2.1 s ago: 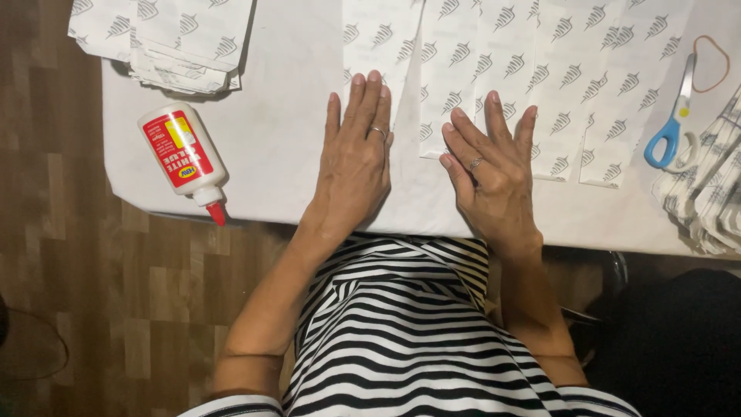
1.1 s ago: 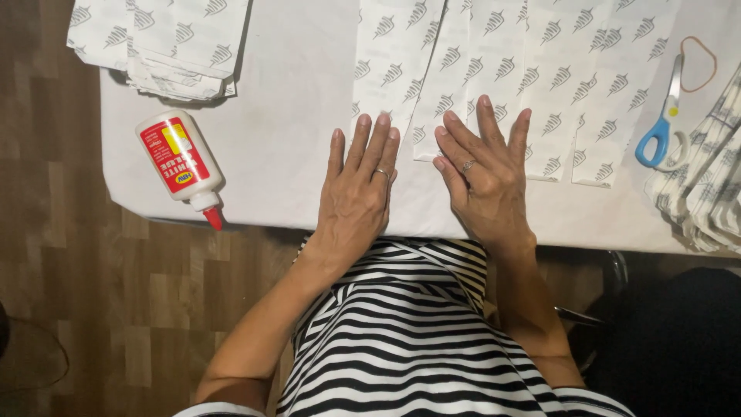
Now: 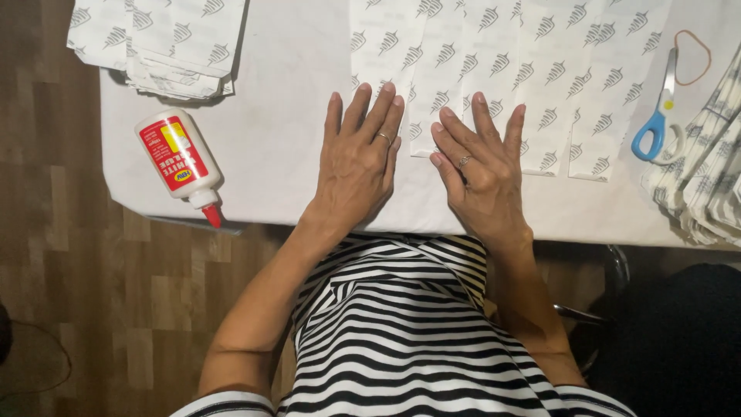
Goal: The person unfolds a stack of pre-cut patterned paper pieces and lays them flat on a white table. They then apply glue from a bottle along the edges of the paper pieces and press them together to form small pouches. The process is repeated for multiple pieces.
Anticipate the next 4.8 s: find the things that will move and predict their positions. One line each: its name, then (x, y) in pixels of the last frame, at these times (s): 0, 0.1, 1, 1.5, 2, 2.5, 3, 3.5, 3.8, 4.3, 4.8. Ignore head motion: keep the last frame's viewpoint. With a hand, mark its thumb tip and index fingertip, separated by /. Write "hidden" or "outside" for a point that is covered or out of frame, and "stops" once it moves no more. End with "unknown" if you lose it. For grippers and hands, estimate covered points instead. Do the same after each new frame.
white leaf-patterned paper piece: hidden hidden hidden hidden hidden (190, 25) (336, 53) (339, 60) stops
left hand: (399, 136)/(403, 98) (400, 136)/(403, 99) (376, 157)/(377, 142) (384, 147)/(376, 136) (316, 98)/(317, 82) (222, 57)/(219, 31) (354, 120)/(344, 104) (327, 141)/(327, 117) (329, 147)/(326, 122) (325, 144)/(322, 129) (330, 136)/(321, 127)
right hand: (428, 153)/(432, 126) (428, 154)/(432, 126) (387, 157)/(393, 148) (389, 147)/(397, 149) (398, 146)/(397, 150) (400, 146)/(396, 152) (395, 147)/(389, 144) (385, 147)/(380, 139) (328, 158)/(338, 139) (331, 149)/(341, 143) (334, 142)/(345, 143)

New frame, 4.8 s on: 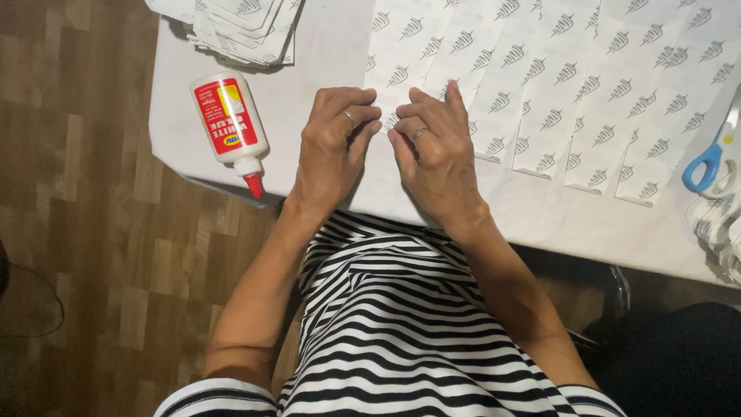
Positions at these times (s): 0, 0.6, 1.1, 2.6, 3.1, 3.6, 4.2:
white leaf-patterned paper piece: hidden hidden (248, 4) (351, 37) stops
left hand: (385, 123)/(378, 113) (300, 34)/(295, 15) (230, 13)/(250, 4) (316, 120)/(325, 102) (319, 111)/(324, 99) (323, 104)/(317, 100) (324, 103)/(313, 98)
right hand: (387, 130)/(397, 133) (398, 129)/(400, 135) (399, 129)/(399, 137) (336, 136)/(339, 120) (329, 120)/(332, 110) (333, 107)/(340, 114) (341, 109)/(344, 111)

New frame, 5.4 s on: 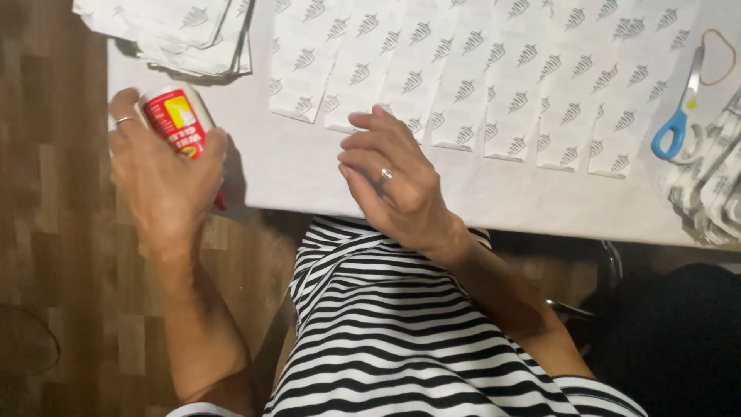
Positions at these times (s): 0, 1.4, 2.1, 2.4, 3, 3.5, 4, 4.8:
white glue bottle with red label and cap: (182, 131) (740, 217) (693, 200) (723, 207) (713, 206) (715, 208) (727, 214) (705, 208)
left hand: (215, 135)/(136, 93) (606, 174)/(605, 159) (584, 189)/(599, 159) (584, 187)/(597, 161) (588, 195)/(599, 158) (589, 193)/(601, 155) (601, 183)/(603, 153) (583, 150)/(606, 153)
right hand: (344, 160)/(346, 159) (710, 207)/outside (667, 195)/(696, 194) (692, 197)/(725, 199) (682, 197)/(715, 195) (687, 198)/(716, 202) (699, 203)/(725, 208) (677, 200)/(702, 203)

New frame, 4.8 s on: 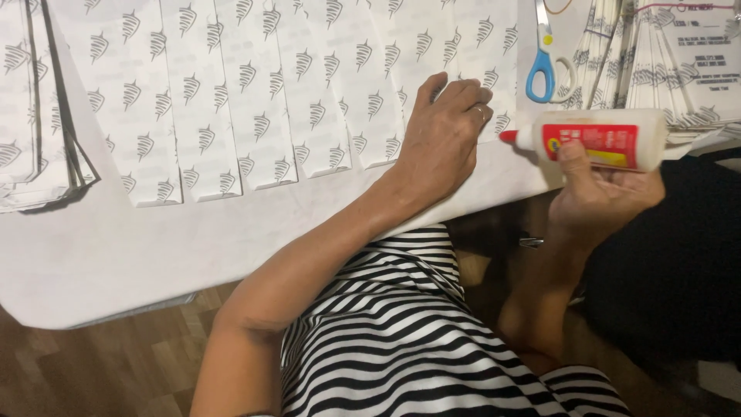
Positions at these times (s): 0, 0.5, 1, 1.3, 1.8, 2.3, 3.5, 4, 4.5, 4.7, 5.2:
white glue bottle with red label and cap: (591, 141) (630, 144) (561, 144) (514, 149) (522, 149) (551, 149) (537, 144) (488, 149) (441, 150) (481, 147) (457, 151)
left hand: (460, 122)/(484, 118) (469, 118)/(488, 113) (436, 152)/(431, 141) (442, 170)/(428, 141) (443, 173)/(432, 139) (443, 168)/(432, 139) (418, 133)/(432, 137) (374, 162)/(369, 157) (379, 178)/(370, 148) (381, 183)/(365, 157) (383, 179)/(368, 154)
right hand: (563, 141)/(587, 137) (602, 139)/(638, 135) (538, 145)/(567, 132) (487, 156)/(513, 144) (496, 154)/(519, 142) (527, 151)/(552, 139) (512, 143)/(538, 132) (470, 156)/(507, 136) (414, 169)/(448, 140) (462, 155)/(499, 140) (439, 156)/(467, 134)

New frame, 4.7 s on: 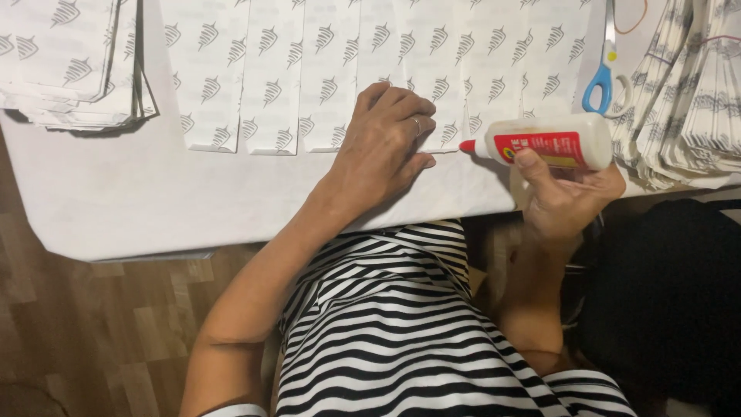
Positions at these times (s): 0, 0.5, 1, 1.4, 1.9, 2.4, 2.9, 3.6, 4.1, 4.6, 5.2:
white glue bottle with red label and cap: (542, 144) (520, 142) (496, 140) (539, 142) (558, 142) (469, 133) (452, 130) (484, 131) (440, 131) (426, 129) (428, 125)
left hand: (435, 164)/(426, 137) (438, 161)/(429, 134) (421, 133)/(429, 130) (419, 128)/(432, 127) (423, 125)/(433, 121) (373, 154)/(368, 139) (374, 165)/(369, 133) (382, 145)/(369, 133) (355, 132)/(369, 127) (357, 132)/(369, 127) (320, 141)/(316, 134)
right hand: (521, 148)/(561, 139) (501, 145)/(534, 127) (476, 148)/(500, 136) (515, 146)/(547, 131) (539, 144)/(578, 137) (449, 138)/(473, 120) (434, 137)/(451, 118) (459, 136)/(492, 116) (422, 140)/(439, 123) (407, 139)/(426, 120) (406, 136)/(427, 124)

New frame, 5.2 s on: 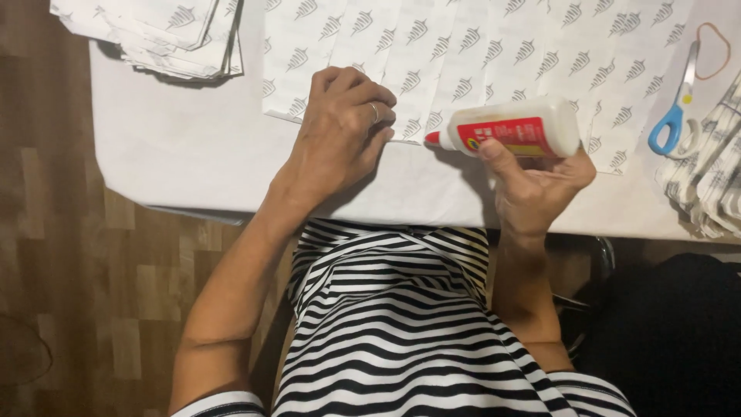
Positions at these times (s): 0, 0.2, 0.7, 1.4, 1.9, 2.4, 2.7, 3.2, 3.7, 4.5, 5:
white glue bottle with red label and cap: (507, 131) (473, 127) (482, 127) (503, 130) (458, 125) (440, 117) (509, 128) (395, 107) (420, 109) (407, 106) (425, 112)
left hand: (392, 129)/(391, 121) (387, 151)/(388, 120) (387, 156)/(389, 121) (392, 141)/(389, 119) (373, 121)/(389, 116) (379, 124)/(388, 115) (368, 109)/(375, 113) (330, 138)/(335, 108) (320, 145)/(333, 113) (334, 128)/(332, 110) (314, 112)/(330, 107)
right hand: (483, 137)/(506, 130) (452, 136)/(470, 124) (456, 135)/(477, 118) (477, 138)/(503, 132) (439, 133)/(457, 115) (422, 129)/(438, 119) (481, 132)/(503, 124) (375, 122)/(388, 108) (394, 120)/(410, 105) (384, 118)/(401, 103) (401, 123)/(416, 108)

